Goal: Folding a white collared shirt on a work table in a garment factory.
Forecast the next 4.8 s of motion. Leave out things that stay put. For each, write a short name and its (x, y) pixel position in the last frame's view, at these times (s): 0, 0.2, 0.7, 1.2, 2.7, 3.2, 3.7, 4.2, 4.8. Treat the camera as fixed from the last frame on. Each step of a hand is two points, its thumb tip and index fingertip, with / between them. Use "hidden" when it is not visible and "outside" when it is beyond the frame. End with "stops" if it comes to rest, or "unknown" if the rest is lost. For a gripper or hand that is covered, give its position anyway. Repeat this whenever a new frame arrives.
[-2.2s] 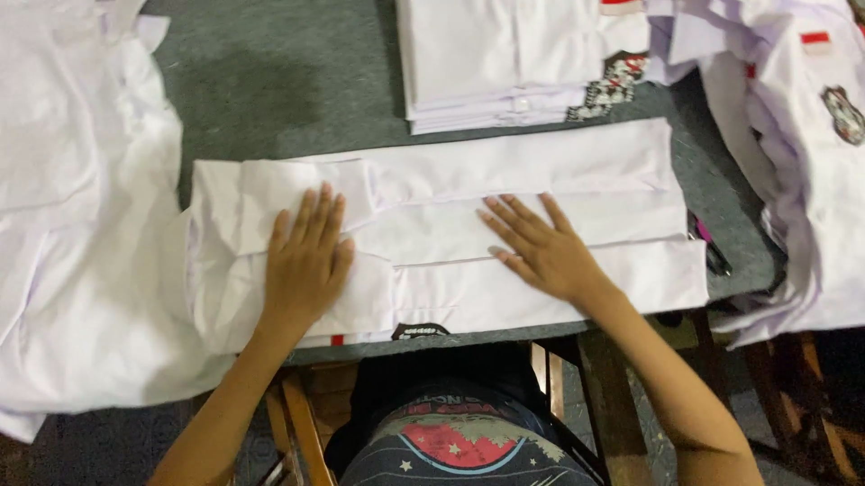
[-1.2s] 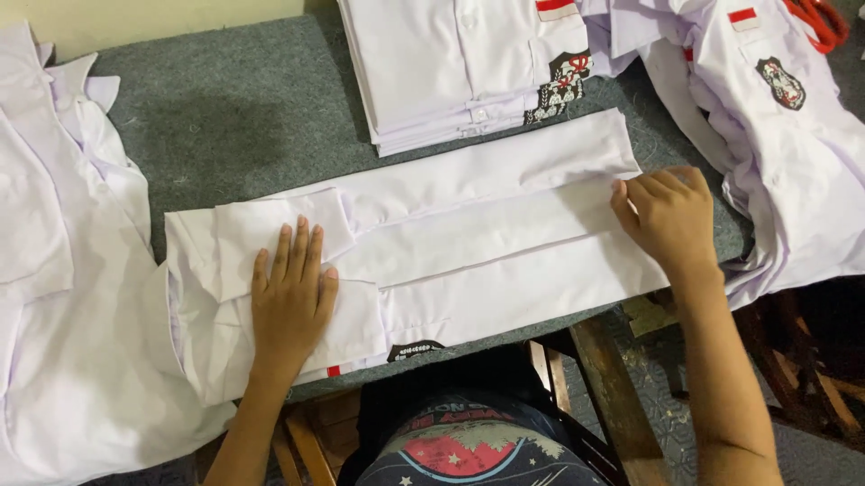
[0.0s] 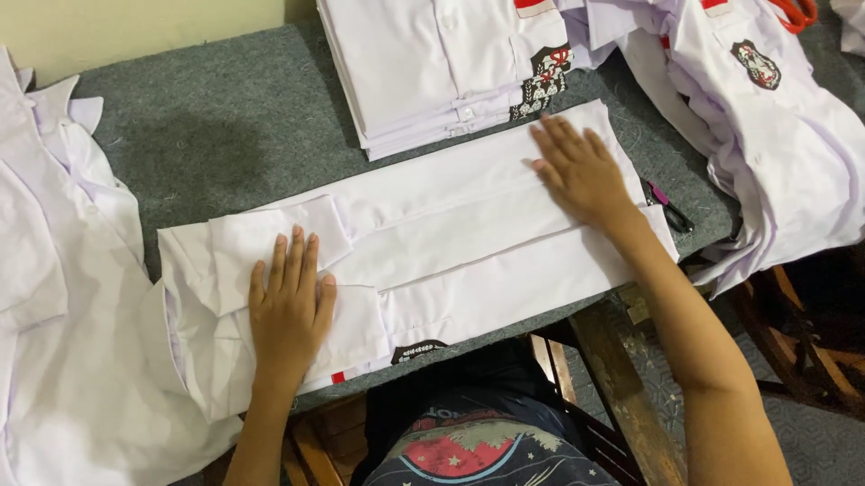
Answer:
left hand: (330, 280)/(316, 239) (331, 279)/(315, 239) (331, 278)/(316, 239) (331, 276)/(315, 238) (326, 275)/(313, 235) (325, 274)/(312, 236) (316, 278)/(305, 239) (303, 280)/(289, 237) (309, 280)/(303, 244)
right hand: (529, 165)/(528, 130) (563, 149)/(570, 118) (517, 312)/(509, 260) (530, 300)/(530, 293) (684, 155)/(697, 150) (642, 142)/(647, 144) (412, 330)/(414, 321) (407, 327)/(413, 315) (441, 243)/(443, 241)

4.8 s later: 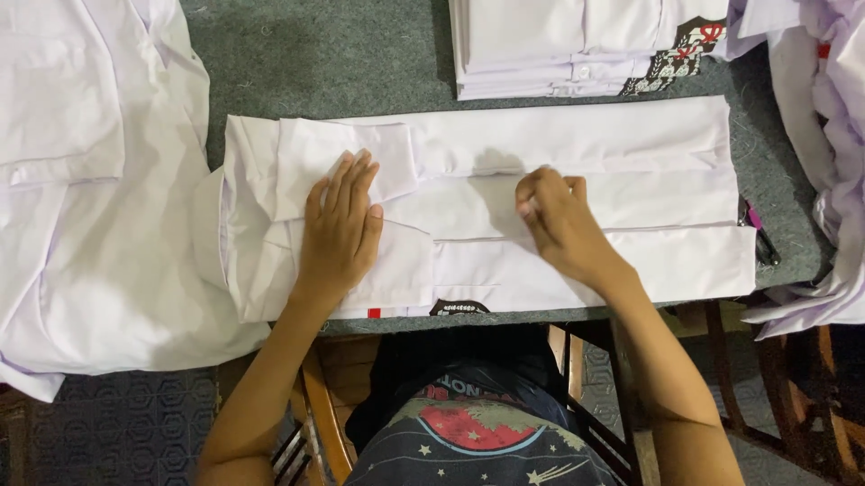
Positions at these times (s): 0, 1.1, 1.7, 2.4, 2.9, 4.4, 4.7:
white collared shirt: (476, 212) (476, 212) (476, 212) (476, 212) (476, 212) (492, 230) (500, 225)
left hand: (377, 209)/(377, 171) (367, 230)/(375, 231) (390, 223)/(385, 222) (407, 241)/(411, 230) (430, 246)/(452, 202) (702, 120)/(723, 112) (695, 96)/(725, 105)
right hand: (519, 208)/(521, 206) (399, 225)/(392, 218) (392, 204)/(401, 199) (407, 80)/(373, 70) (509, 187)/(499, 162) (714, 296)/(728, 279) (700, 302)/(717, 291)

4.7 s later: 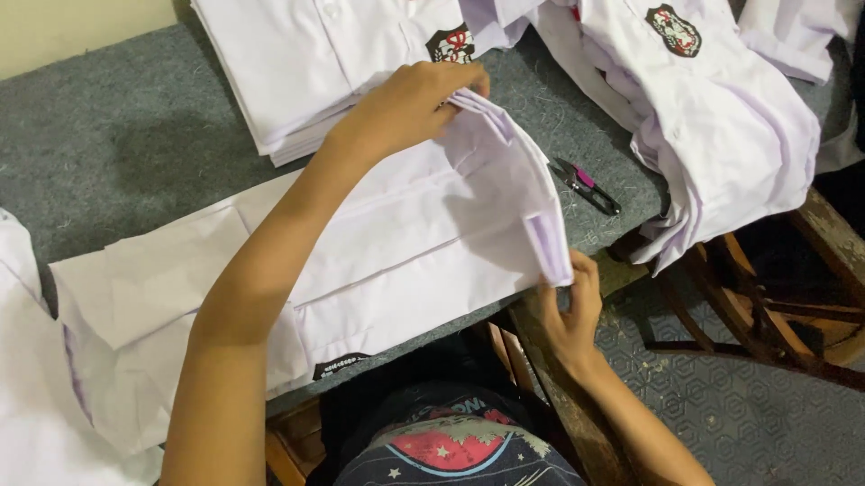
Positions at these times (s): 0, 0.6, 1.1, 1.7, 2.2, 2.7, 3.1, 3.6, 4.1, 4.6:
white collared shirt: (345, 270) (304, 269) (294, 273) (294, 277) (291, 278) (286, 281) stops
left hand: (446, 105)/(474, 104) (343, 146)/(395, 145) (358, 168)/(402, 155) (373, 217)/(410, 218) (389, 211)/(401, 209) (380, 218)/(389, 220) (406, 230)/(423, 207) stops
right hand: (547, 275)/(553, 262) (453, 308)/(440, 297) (437, 308)/(428, 291) (439, 230)/(440, 204) (441, 227)/(443, 222) (434, 234)/(421, 213) (406, 302)/(396, 251) (424, 348)/(407, 318) (428, 337)/(418, 324) (503, 266)/(518, 268)

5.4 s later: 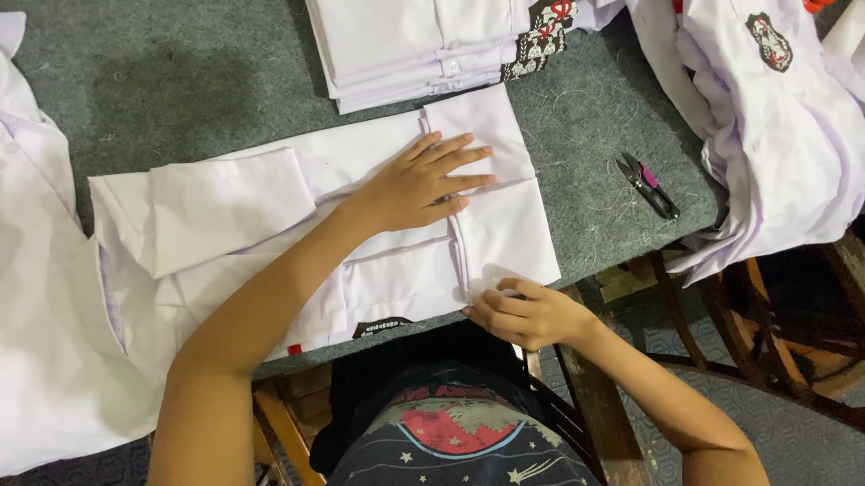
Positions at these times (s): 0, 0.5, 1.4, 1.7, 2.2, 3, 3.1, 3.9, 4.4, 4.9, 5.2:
white collared shirt: (342, 235) (342, 235) (342, 235) (342, 235) (342, 235) (342, 235) (342, 235) (438, 242) (387, 243) (346, 220) (346, 222)
left hand: (467, 201)/(491, 183) (466, 201)/(490, 183) (469, 185)/(489, 171) (521, 152)/(541, 123) (515, 144)/(532, 111) (493, 162)/(508, 127) (497, 178)/(509, 140) (613, 230)/(632, 149) (425, 215)/(448, 178) (268, 282)/(281, 224) (255, 287)/(274, 235)
right hand: (477, 316)/(472, 313) (602, 195)/(600, 192) (480, 307)/(473, 287) (476, 250)/(488, 197) (487, 245)/(490, 199) (522, 251)/(513, 245) (545, 211)/(541, 199) (632, 186)/(616, 164) (431, 175)/(436, 173) (232, 206)/(246, 209) (248, 186)/(238, 178)

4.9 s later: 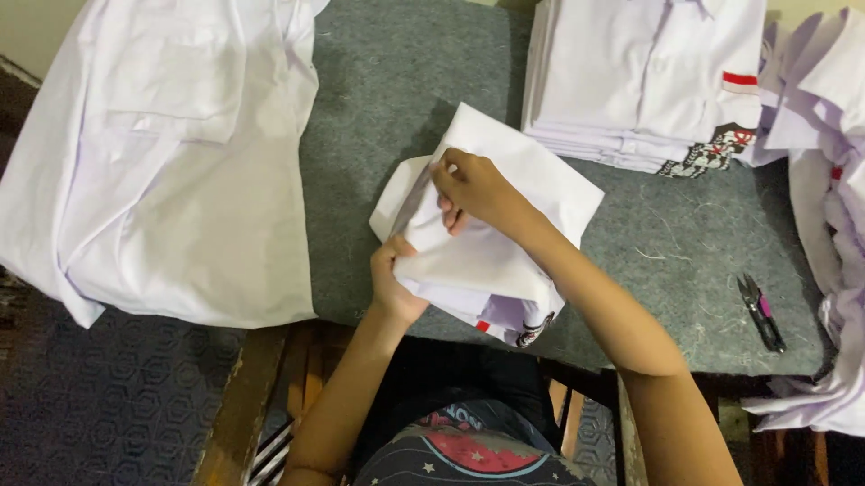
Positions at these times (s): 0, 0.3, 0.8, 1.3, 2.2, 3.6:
white collared shirt: (489, 227) (486, 229) (488, 230) (484, 229) (481, 233) (562, 259)
left hand: (419, 246)/(442, 208) (402, 247)/(428, 215) (405, 240)/(428, 219) (400, 240)/(413, 230) (404, 271)/(368, 256) (499, 175)/(486, 165)
right hand: (436, 175)/(436, 183) (447, 167)/(438, 159) (438, 200)/(434, 186) (428, 198)/(429, 184) (457, 149)/(478, 121) (640, 225)/(665, 215)

